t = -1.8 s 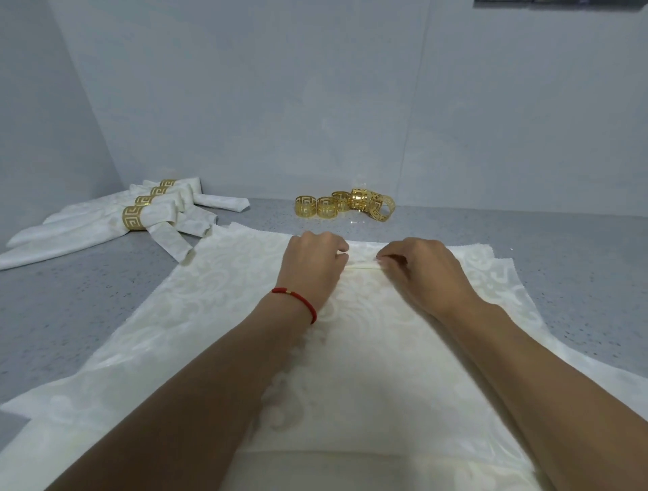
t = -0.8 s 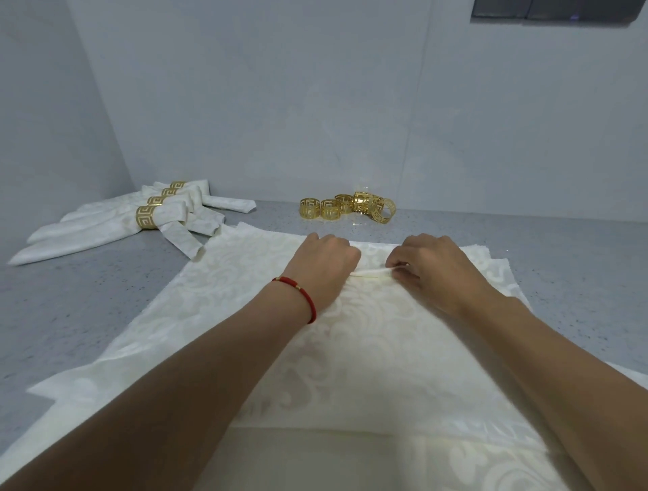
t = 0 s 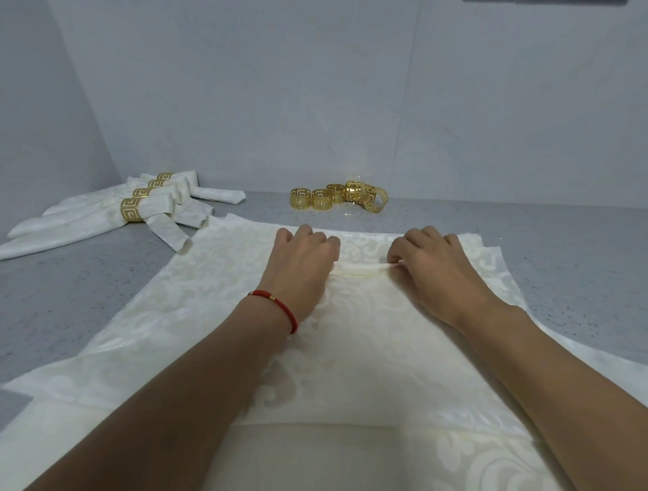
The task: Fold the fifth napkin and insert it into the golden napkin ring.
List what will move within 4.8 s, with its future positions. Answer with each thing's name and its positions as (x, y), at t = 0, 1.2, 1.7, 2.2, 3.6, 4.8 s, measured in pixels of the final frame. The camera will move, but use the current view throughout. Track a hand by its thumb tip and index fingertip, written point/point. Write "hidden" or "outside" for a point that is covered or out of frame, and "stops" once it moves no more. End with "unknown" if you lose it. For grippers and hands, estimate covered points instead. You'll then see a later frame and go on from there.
white damask napkin: (356, 342) (368, 335) (371, 333) (371, 317) (373, 317) (332, 330)
left hand: (320, 259)/(331, 257) (329, 272)/(326, 268) (325, 292)/(333, 294) (329, 273)/(325, 274) (331, 300)/(329, 299) (323, 322)/(315, 320)
right hand: (402, 267)/(395, 265) (411, 285)/(406, 283) (423, 303)/(417, 294) (417, 289)/(424, 288) (425, 305)/(413, 304) (334, 325)/(350, 308)

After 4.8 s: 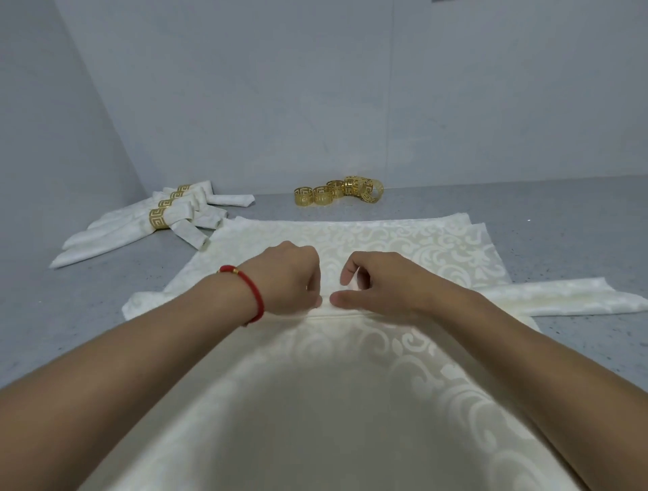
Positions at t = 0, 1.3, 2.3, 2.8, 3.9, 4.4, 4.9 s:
white damask napkin: (329, 302) (379, 302) (374, 310) (380, 317) (378, 297) (368, 280) (278, 239)
left hand: (321, 295)/(314, 295) (349, 298)/(347, 295) (349, 303)/(352, 297) (373, 305)/(349, 307) (376, 296)/(363, 288) (357, 285)/(349, 270) (260, 254)/(256, 251)
right hand: (330, 296)/(345, 284) (419, 290)/(454, 290) (393, 298)/(417, 295) (388, 300)/(408, 294) (390, 295)/(380, 294) (381, 240)/(388, 254) (366, 201)/(370, 185)

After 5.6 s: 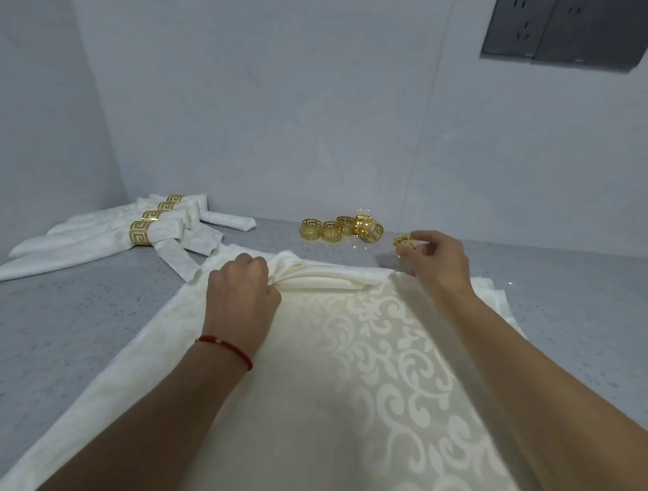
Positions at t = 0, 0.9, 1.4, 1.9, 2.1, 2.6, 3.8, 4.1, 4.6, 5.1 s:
white damask napkin: (286, 273) (286, 267) (282, 266) (294, 270) (301, 274) (324, 283) (338, 294) (330, 288) (311, 305) (318, 299)
golden napkin ring: (404, 246) (387, 274) (391, 280) (362, 291) (351, 294) (352, 282) (330, 294) (328, 285) (310, 302) (322, 294)
left hand: (259, 291)/(256, 293) (256, 286)/(255, 286) (251, 281)/(249, 284) (264, 285)/(267, 283) (271, 289)/(274, 286) (292, 302)/(293, 300) (307, 305)/(305, 305) (314, 302)/(306, 292) (313, 296)/(312, 289) (299, 303)/(298, 266)
right hand: (398, 246)/(408, 236) (384, 281)/(387, 258) (393, 300)/(391, 266) (360, 303)/(364, 273) (347, 311)/(346, 267) (350, 299)/(350, 268) (326, 308)/(320, 272) (348, 277)/(345, 294) (354, 282)/(346, 293) (346, 272)/(352, 295)

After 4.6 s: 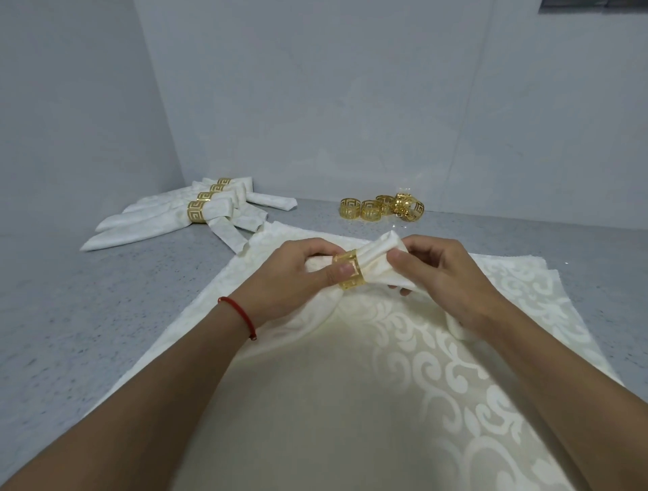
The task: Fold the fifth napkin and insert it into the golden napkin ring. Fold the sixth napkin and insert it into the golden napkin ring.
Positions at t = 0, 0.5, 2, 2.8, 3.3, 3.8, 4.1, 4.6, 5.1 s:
white damask napkin: (349, 271) (356, 266) (142, 240) (180, 222) stops
golden napkin ring: (348, 269) (360, 262) (142, 237) (180, 221) stops
white damask napkin: (370, 342) (370, 342) (370, 342) (370, 342) (364, 341) (368, 347) (396, 350) (432, 370) (402, 368)
left hand: (351, 265)/(350, 259) (337, 272)/(337, 238) (121, 237)/(134, 228) (163, 211)/(160, 203) (266, 267)/(263, 273) (290, 289)/(286, 297) (315, 275)/(312, 280) (386, 285)/(402, 270) outside
right hand: (391, 253)/(383, 263) (384, 242)/(389, 266) (178, 232)/(194, 242) (214, 206)/(229, 225) (471, 238)/(479, 251) (526, 277)/(523, 284) (583, 286)/(590, 289) outside outside

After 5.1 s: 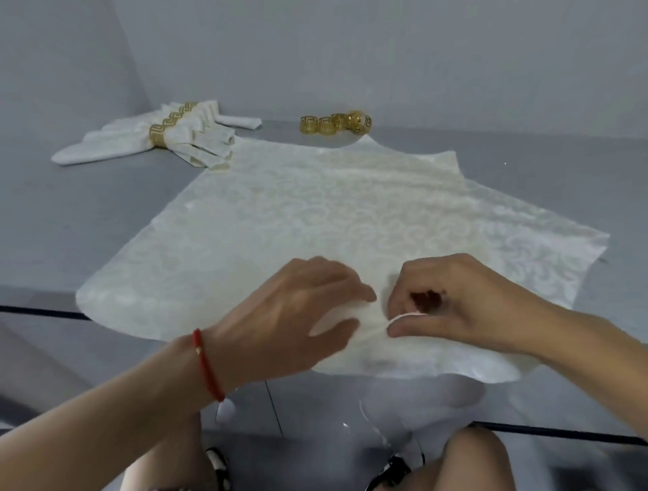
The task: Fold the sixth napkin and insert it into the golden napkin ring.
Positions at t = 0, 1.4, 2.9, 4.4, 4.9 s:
white damask napkin: (354, 248) (376, 242) (356, 238) (361, 252) (361, 253)
left hand: (355, 315)/(369, 292) (341, 160)/(323, 177) (323, 156)/(326, 153) (370, 147)/(372, 151) (369, 143)/(373, 146)
right hand: (388, 333)/(396, 323) (411, 170)/(438, 176) (382, 155)/(387, 169) (392, 144)/(383, 144) (389, 149)/(382, 148)

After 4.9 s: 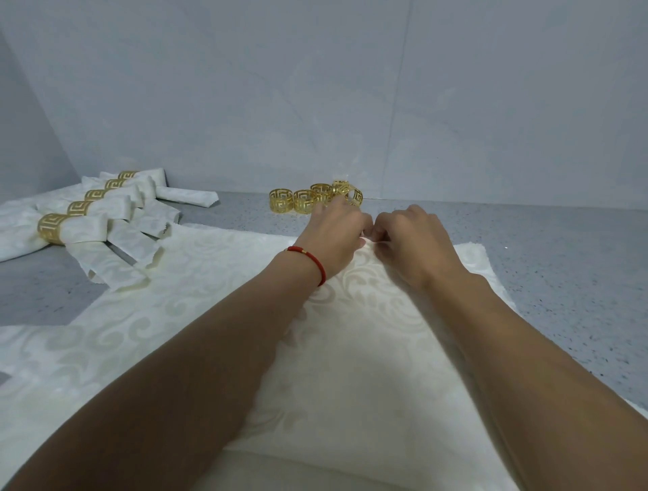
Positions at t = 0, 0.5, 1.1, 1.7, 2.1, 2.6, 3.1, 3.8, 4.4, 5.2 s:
white damask napkin: (354, 349) (355, 351) (347, 359) (348, 353) (349, 354) (358, 350) (363, 317) (360, 321) (365, 326) (372, 334)
left hand: (360, 234)/(366, 237) (358, 232)/(365, 241) (337, 240)/(355, 253) (347, 250)/(346, 252) (329, 260)/(345, 264) (335, 251)/(338, 254) (319, 246)/(338, 241) (324, 253)/(328, 242) (308, 272)/(328, 272) (313, 285)/(336, 281)
right hand: (388, 241)/(379, 239) (388, 245)/(379, 241) (394, 260)/(382, 257) (394, 259)/(388, 254) (397, 272)/(383, 272) (402, 268)/(407, 265) (414, 255)/(402, 250) (406, 254)/(400, 258) (425, 275)/(407, 271) (423, 286)/(427, 289)

